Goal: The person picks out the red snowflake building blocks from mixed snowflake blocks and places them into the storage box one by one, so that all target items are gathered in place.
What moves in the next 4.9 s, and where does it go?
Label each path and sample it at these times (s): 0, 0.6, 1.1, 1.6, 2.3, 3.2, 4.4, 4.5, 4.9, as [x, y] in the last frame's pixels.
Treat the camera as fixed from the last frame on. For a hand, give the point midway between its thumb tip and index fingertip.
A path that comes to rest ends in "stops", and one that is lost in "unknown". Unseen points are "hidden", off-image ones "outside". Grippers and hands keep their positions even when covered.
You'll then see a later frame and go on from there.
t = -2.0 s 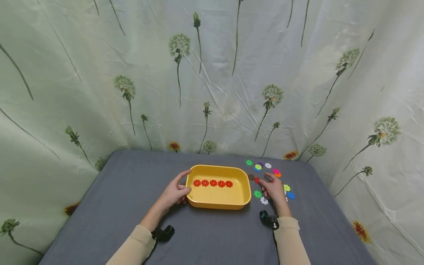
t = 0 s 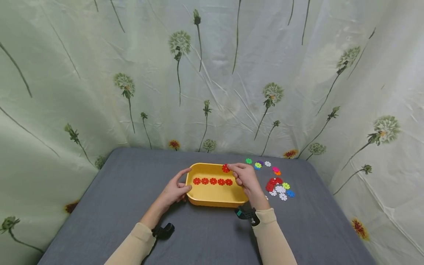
red snowflake block: [226, 169] [203, 174] [198, 179] [197, 187] stops
right hand: [225, 167] [203, 174] [197, 179] [195, 186] [195, 187] [193, 181] [245, 165] [252, 165] [270, 165]

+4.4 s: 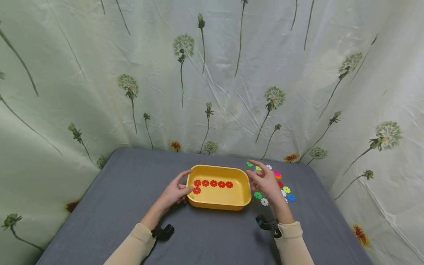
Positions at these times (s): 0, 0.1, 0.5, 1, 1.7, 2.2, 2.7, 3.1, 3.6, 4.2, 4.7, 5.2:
red snowflake block: [270, 191] [270, 191] [270, 191] [270, 191] [270, 191] [271, 189] [269, 180] [255, 174] [234, 171] [219, 172] [208, 178] [206, 188]
right hand: [246, 167] [253, 168] [271, 168] [280, 176] [270, 192] [272, 192] [269, 182] [254, 176] [233, 173] [218, 174] [208, 180] [205, 190]

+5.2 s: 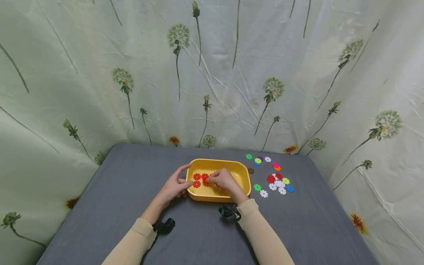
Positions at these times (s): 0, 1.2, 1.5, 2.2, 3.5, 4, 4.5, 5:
right hand: [205, 183] [206, 180] [206, 172] [249, 164] [278, 173] [271, 179] stops

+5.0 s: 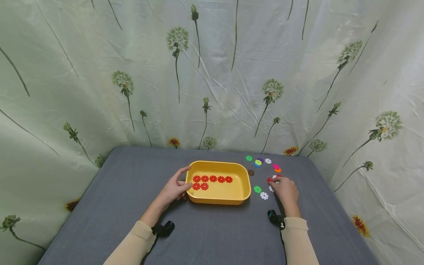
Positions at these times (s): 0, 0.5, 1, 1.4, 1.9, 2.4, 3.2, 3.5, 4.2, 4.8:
red snowflake block: [270, 180] [271, 178] [266, 173] [260, 171] [246, 166] [227, 167] [214, 181] [213, 184] stops
right hand: [270, 184] [274, 177] [269, 173] [262, 170] [248, 165] [229, 166] [214, 180] [213, 183] [214, 184] [216, 175]

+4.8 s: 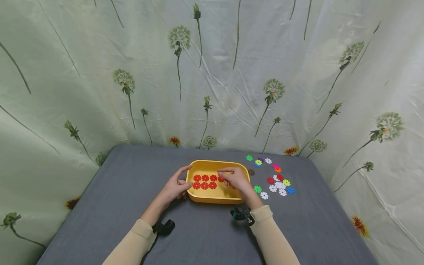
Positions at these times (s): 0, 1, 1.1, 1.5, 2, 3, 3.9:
red snowflake block: [270, 180] [270, 180] [270, 180] [270, 180] [270, 181] [256, 170] [221, 175]
right hand: [216, 174] [270, 170] [270, 173] [270, 179] [271, 181] [258, 168] [219, 173]

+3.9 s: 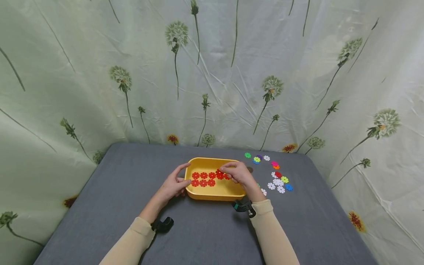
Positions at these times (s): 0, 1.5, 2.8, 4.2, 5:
red snowflake block: [219, 173] [219, 183] stops
red snowflake block: [278, 174] [278, 174] [278, 175] [260, 168] [223, 177]
right hand: [218, 171] [216, 176] [279, 172] [260, 165] [220, 175]

